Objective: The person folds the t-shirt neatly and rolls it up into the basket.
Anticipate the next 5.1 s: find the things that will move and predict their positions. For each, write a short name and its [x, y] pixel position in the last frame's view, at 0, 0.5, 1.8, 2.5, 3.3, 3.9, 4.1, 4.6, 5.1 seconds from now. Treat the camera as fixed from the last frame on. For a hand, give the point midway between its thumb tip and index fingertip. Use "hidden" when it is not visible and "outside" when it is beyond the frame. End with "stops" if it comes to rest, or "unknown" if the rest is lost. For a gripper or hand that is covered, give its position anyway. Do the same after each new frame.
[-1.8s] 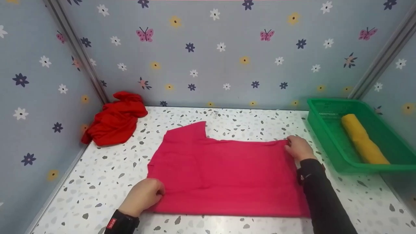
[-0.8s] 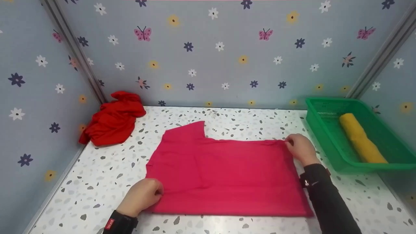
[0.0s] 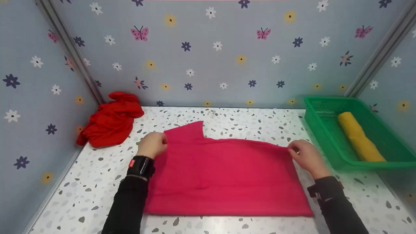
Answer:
pink t-shirt: [222, 174] [222, 174] [223, 176] [222, 184] stops
left hand: [160, 144] [160, 135] [158, 143] [148, 157] [148, 173] [146, 170] [144, 165] [152, 147] [158, 147]
right hand: [284, 147] [285, 150] [288, 155] [294, 164] [292, 175] stops

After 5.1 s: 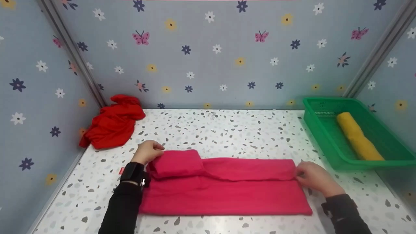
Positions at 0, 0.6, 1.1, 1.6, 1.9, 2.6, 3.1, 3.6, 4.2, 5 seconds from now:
pink t-shirt: [222, 185] [222, 185] [223, 186] [222, 186] [223, 186] [223, 186] [223, 186] [222, 184] [223, 175] [223, 176]
left hand: [159, 148] [163, 147] [170, 176] [167, 200] [165, 202] [148, 163] [147, 161] [149, 150] [149, 142] [151, 148]
right hand: [291, 174] [291, 174] [291, 175] [290, 175] [291, 175] [292, 164] [286, 161] [286, 155] [285, 146] [284, 149]

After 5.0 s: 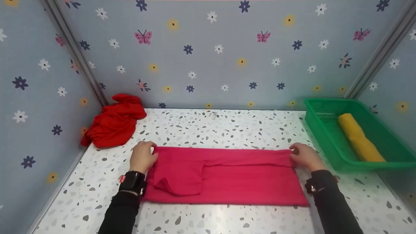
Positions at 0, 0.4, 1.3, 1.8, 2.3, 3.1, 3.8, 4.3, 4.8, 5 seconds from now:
pink t-shirt: [224, 175] [224, 176] [225, 175] [225, 174] [227, 170] [227, 168] stops
left hand: [152, 147] [165, 165] [166, 193] [166, 182] [169, 163] [171, 160] [193, 171] [192, 166] [193, 153] [194, 149]
right hand: [285, 149] [284, 146] [273, 154] [276, 156] [280, 161] [278, 162] [250, 149] [250, 150] [252, 156] [252, 158]

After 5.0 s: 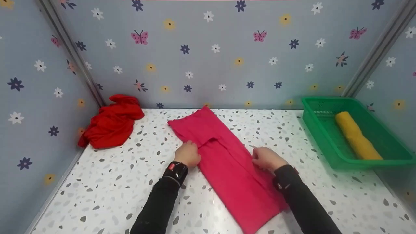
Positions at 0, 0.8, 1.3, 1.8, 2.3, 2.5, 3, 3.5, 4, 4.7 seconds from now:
pink t-shirt: [228, 166] [227, 166] [227, 166] [226, 166] [222, 166] [222, 167] [222, 167] [220, 159] stops
left hand: [191, 149] [205, 165] [209, 185] [201, 174] [206, 160] [209, 161] [210, 161] [209, 154] [207, 154] [191, 186]
right hand: [249, 157] [241, 144] [236, 144] [241, 146] [243, 158] [243, 163] [242, 168] [239, 157] [239, 153] [245, 183]

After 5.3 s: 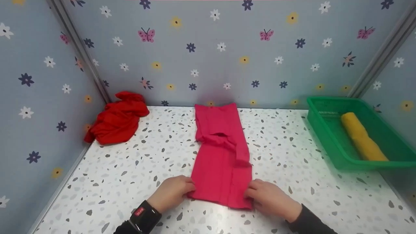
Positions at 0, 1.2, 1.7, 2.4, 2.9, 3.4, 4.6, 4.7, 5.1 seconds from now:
left hand: [188, 190] [187, 193] [189, 174] [187, 162] [184, 160] [191, 179] [188, 183] stops
right hand: [244, 195] [245, 190] [244, 176] [244, 164] [247, 163] [240, 178] [240, 182] stops

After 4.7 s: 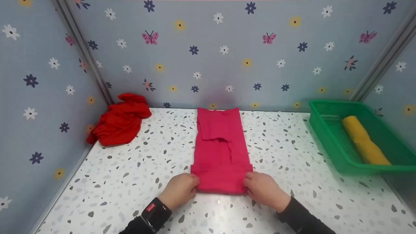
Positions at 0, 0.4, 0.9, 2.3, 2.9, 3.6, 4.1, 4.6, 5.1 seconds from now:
left hand: [190, 185] [191, 187] [192, 191] [196, 175] [195, 176] [196, 173] [200, 177] [201, 181] [199, 184]
right hand: [242, 184] [245, 186] [250, 191] [248, 175] [230, 177] [228, 182] [227, 180] [228, 179] [231, 183]

